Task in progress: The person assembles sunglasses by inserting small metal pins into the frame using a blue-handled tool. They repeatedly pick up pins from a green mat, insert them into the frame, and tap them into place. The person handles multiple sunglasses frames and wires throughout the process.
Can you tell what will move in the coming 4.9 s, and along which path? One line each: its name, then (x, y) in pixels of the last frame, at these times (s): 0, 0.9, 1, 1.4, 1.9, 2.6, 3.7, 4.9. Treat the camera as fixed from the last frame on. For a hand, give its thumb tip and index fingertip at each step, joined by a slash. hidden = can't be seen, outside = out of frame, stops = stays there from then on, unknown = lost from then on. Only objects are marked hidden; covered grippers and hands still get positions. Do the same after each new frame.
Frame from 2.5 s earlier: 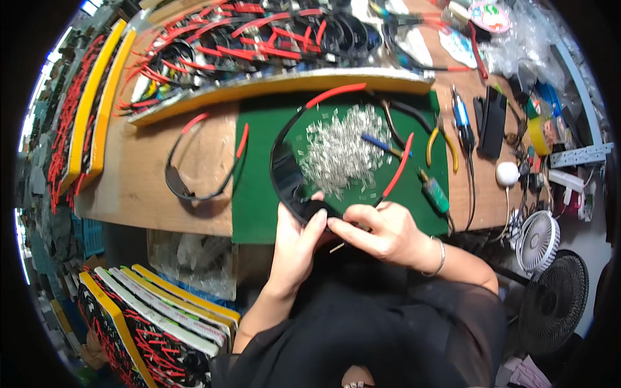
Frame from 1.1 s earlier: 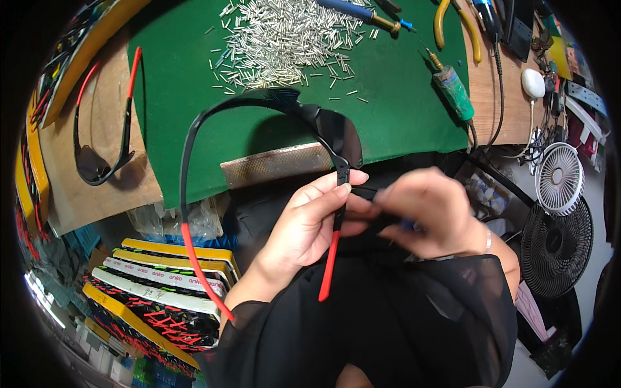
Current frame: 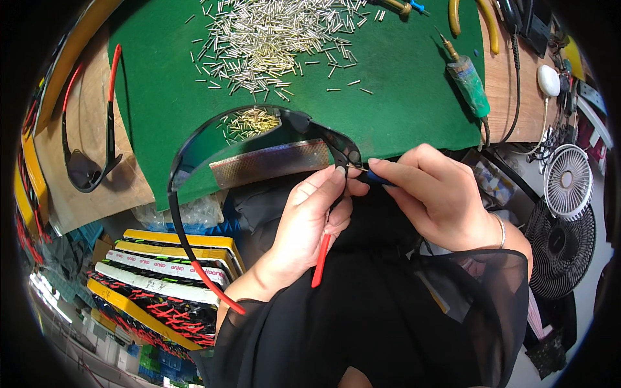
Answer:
black mirrored sunglasses with red tips: (267, 136) (271, 188) (272, 187) (292, 192) (307, 213) (285, 213) (276, 196) (285, 195)
blue-handled brass pin tool: (378, 178) (379, 165) (377, 166) (385, 173) (389, 186) (377, 191) (366, 182) (371, 184)
left hand: (334, 171)/(355, 171) (341, 163)/(362, 177) (341, 163)/(362, 176) (336, 169)/(356, 176) (332, 179)/(340, 176) (307, 169)/(326, 177) (317, 169)/(333, 178) (297, 165)/(315, 170)
right hand: (400, 189)/(382, 165) (383, 174)/(402, 172) (383, 178)/(397, 172) (387, 183)/(398, 167) (384, 191)/(397, 179) (369, 204)/(382, 179) (367, 200)/(379, 178) (373, 198)/(379, 176)

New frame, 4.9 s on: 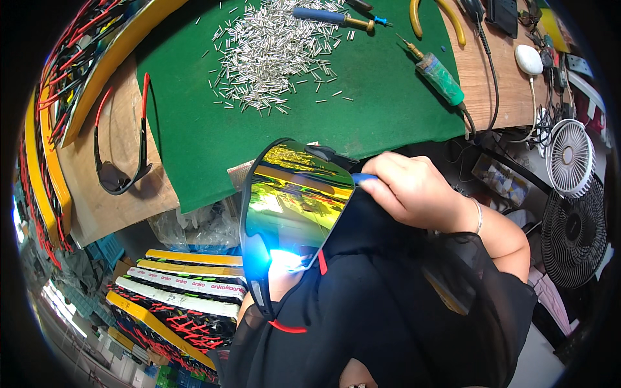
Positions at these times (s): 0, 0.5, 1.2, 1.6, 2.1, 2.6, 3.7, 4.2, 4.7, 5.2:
black mirrored sunglasses with red tips: (294, 199) (293, 199) (297, 200) (305, 199) (308, 200) (296, 199) (278, 198) (339, 164) (366, 192) (328, 185)
blue-handled brass pin tool: (365, 179) (363, 178) (365, 179) (374, 181) (370, 183) (370, 184) (405, 176) (361, 125) (366, 139) (350, 145)
left hand: (303, 172)/(319, 176) (311, 170)/(325, 176) (312, 171)/(327, 177) (315, 170)/(329, 177) (318, 171)/(333, 179) (313, 172)/(326, 177) (320, 170)/(337, 175) (356, 195)/(366, 185) (352, 192)/(360, 192) (340, 173)/(357, 196)
right hand: (368, 193)/(370, 172) (365, 193)/(368, 172) (368, 191)/(374, 174) (371, 194)/(374, 170) (370, 191)/(382, 185) (364, 190)/(376, 179) (382, 198)/(390, 188) (349, 151)/(340, 142) (362, 162)/(343, 156) (348, 165)/(339, 161)

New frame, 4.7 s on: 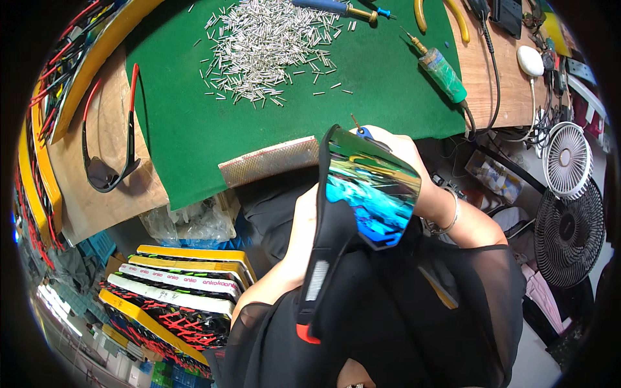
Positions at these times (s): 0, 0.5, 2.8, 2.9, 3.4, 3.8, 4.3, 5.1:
black mirrored sunglasses with red tips: (364, 189) (324, 181) (281, 134) (284, 132) (293, 135) (286, 129) (287, 130) (270, 128)
blue-handled brass pin tool: (365, 134) (348, 139) (309, 27) stops
green mini electric drill: (441, 75) (441, 75) (412, 106) (439, 160) (385, 174) (389, 172) (386, 174) (380, 177)
small metal pin: hidden hidden (346, 90) (378, 143) (347, 165) hidden hidden hidden
left hand: (348, 188)/(357, 188) (336, 169)/(354, 192) (330, 156)/(352, 171) (331, 155)/(354, 169) (334, 155)/(353, 179) (329, 153)/(356, 174) (331, 153)/(355, 171) (320, 155)/(345, 169)
right hand: (360, 158)/(340, 150) (345, 161)/(336, 156) (402, 125)/(362, 94) (427, 172)/(386, 148) (388, 184)/(367, 166) (385, 176)/(368, 158) (375, 178)/(362, 155) (402, 178)/(376, 147)

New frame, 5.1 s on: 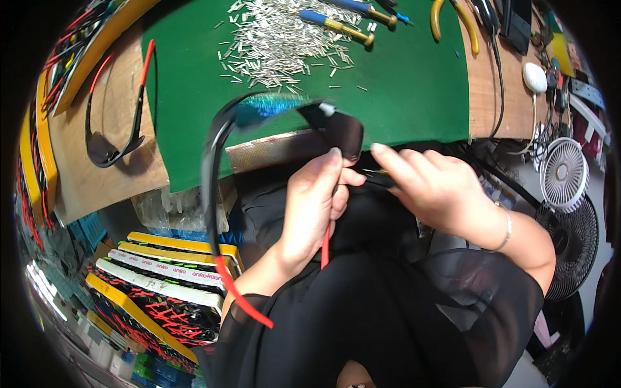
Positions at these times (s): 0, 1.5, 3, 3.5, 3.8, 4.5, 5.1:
black mirrored sunglasses with red tips: (281, 118) (289, 119) (279, 146) (290, 156) (298, 169) (299, 194) (286, 181)
blue-handled brass pin tool: (331, 24) (331, 24) (381, 150) (378, 153) (375, 155) (370, 156) (368, 152)
green mini electric drill: (386, 175) hidden (446, 88) stops
left hand: (329, 149)/(351, 165) (338, 158)/(351, 156) (338, 156)/(358, 165) (345, 158)/(362, 171) (343, 159)/(361, 171) (340, 170)/(357, 181) (349, 163)/(362, 179)
right hand: (406, 178)/(385, 145) (365, 92)/(359, 66) (384, 157)/(384, 146) (389, 165)/(386, 149) (387, 170)/(382, 147) (385, 167)/(385, 155) (383, 165)/(381, 151)

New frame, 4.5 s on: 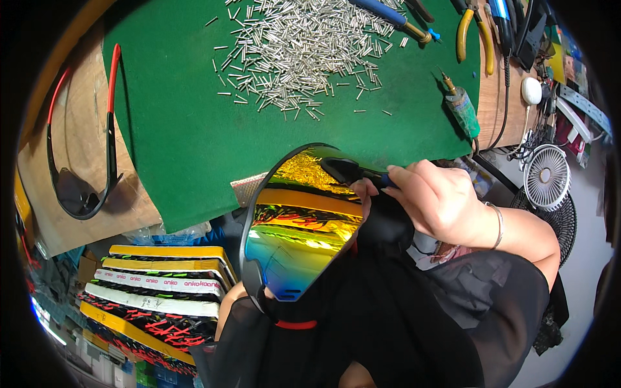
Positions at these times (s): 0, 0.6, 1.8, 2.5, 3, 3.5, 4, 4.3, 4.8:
black mirrored sunglasses with red tips: (303, 209) (291, 200) (371, 133) (367, 254) (127, 247) (111, 172) (90, 199) (77, 86) hidden
blue-handled brass pin tool: (387, 179) (386, 176) hidden (405, 86) stops
left hand: (344, 182)/(361, 192) (358, 178)/(368, 193) (321, 169)/(322, 143) (357, 178)/(358, 148) (94, 248)/(82, 228) (56, 180)/(65, 165) (83, 226)/(80, 210) (67, 198)/(61, 186) unknown
right hand: (400, 190)/(402, 178) (399, 188)/(399, 176) (366, 139)/(350, 113) (357, 169)/(359, 153) (369, 140)/(357, 111) (181, 226)/(140, 197) (139, 192)/(136, 185) (286, 52)/(316, 58) unknown

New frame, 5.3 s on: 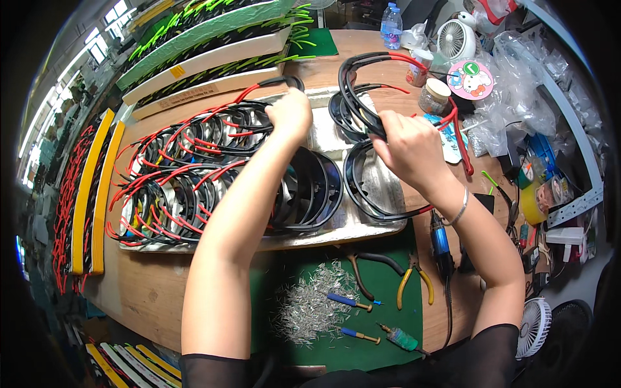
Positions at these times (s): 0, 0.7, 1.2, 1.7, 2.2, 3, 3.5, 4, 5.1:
black mirrored sunglasses with red tips: (361, 105) (329, 109) (324, 119) (324, 119) (324, 119) hidden hidden hidden hidden
black mirrored sunglasses with red tips: (365, 101) (334, 106) (329, 117) (329, 117) (329, 117) hidden hidden hidden hidden
blue-handled brass pin tool: (358, 335) (358, 335) (358, 335) (358, 335) (358, 335) (358, 335) (358, 335) (349, 327) (356, 375)
black mirrored sunglasses with red tips: (286, 89) (88, 234) (185, 331) (203, 319) outside (335, 357) (299, 352) (300, 350) (298, 366)
black mirrored sunglasses with red tips: (282, 93) (94, 239) (189, 333) (210, 310) (202, 310) stops
left hand: (299, 101)/(289, 100) (104, 288)/(93, 258) (193, 358)/(183, 344) (211, 337)/(202, 330) outside (324, 382)/(341, 380) (329, 372)/(341, 379) (330, 372)/(342, 377) (331, 374)/(340, 374)
right hand: (378, 139)/(384, 124) (319, 132)/(325, 129) (317, 196)/(327, 172) (341, 359)/(336, 344) (327, 375)/(319, 358) outside (379, 354)/(374, 349) (359, 329)/(355, 323) (361, 378)/(359, 373)

